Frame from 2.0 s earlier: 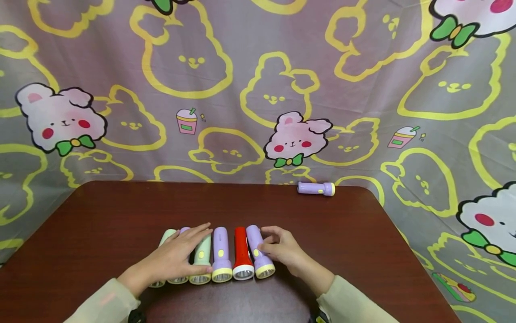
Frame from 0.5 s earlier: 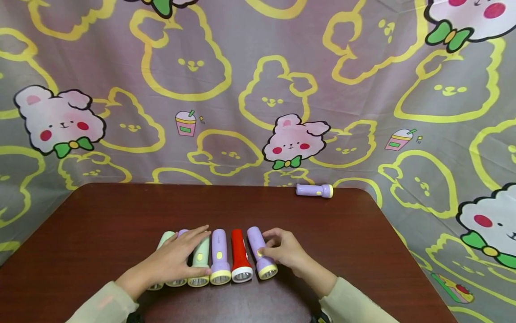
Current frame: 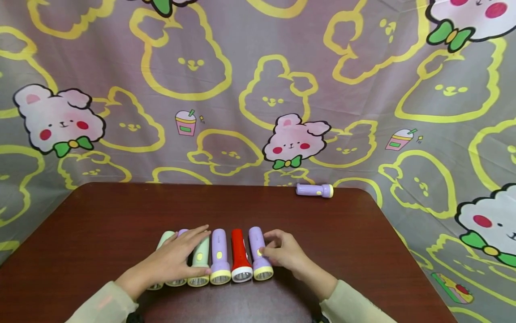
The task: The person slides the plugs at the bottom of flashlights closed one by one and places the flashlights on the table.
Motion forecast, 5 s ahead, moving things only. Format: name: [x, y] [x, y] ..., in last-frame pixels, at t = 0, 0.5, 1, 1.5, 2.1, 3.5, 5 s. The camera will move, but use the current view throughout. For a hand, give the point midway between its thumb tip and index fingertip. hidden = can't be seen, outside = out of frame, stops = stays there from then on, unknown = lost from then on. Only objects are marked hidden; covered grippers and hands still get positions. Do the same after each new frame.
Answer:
right hand: [261, 246] [263, 247] [273, 244] [296, 230] [309, 215] [315, 194] [314, 195]

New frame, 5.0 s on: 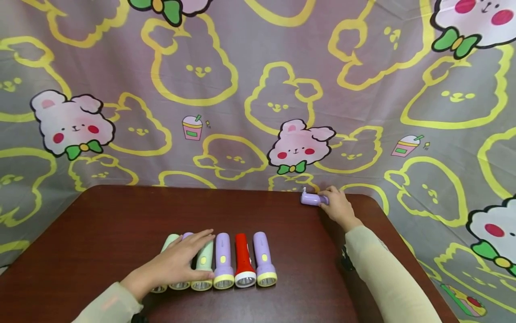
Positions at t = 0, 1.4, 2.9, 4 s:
purple flashlight with yellow rim: [318, 200] [313, 205] [319, 207] [313, 212]
right hand: [319, 200] [314, 205] [317, 203] [309, 207]

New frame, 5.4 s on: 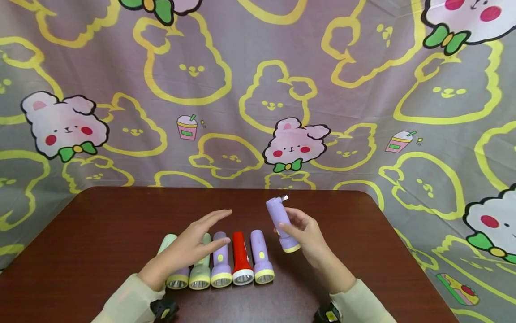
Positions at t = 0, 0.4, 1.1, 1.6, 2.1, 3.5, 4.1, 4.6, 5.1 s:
purple flashlight with yellow rim: [283, 224] [275, 228] [259, 231] [254, 231] [251, 233] [245, 236] stops
left hand: [231, 226] [237, 218] [248, 210] [250, 209] [254, 210] [251, 213] stops
right hand: [280, 219] [272, 223] [256, 225] [252, 225] [249, 226] stops

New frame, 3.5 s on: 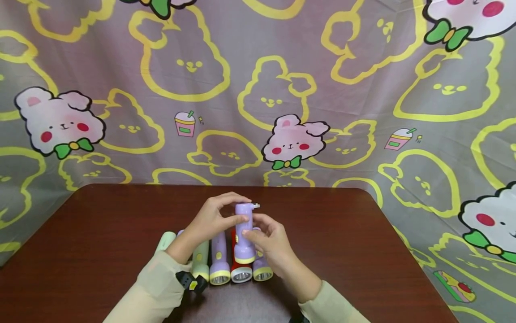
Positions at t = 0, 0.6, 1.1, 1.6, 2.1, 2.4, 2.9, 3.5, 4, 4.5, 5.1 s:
purple flashlight with yellow rim: [244, 233] [244, 234] [244, 233] [245, 231] [246, 230] [248, 230] [250, 231] [258, 229] [266, 229] [272, 232] [277, 236]
left hand: [249, 211] [248, 212] [248, 212] [249, 210] [249, 210] [249, 211] [252, 211] [256, 212] [263, 210] [271, 212] [275, 216]
right hand: [243, 225] [242, 227] [242, 226] [244, 224] [244, 224] [246, 224] [249, 224] [256, 223] [266, 221] [270, 227] [277, 231]

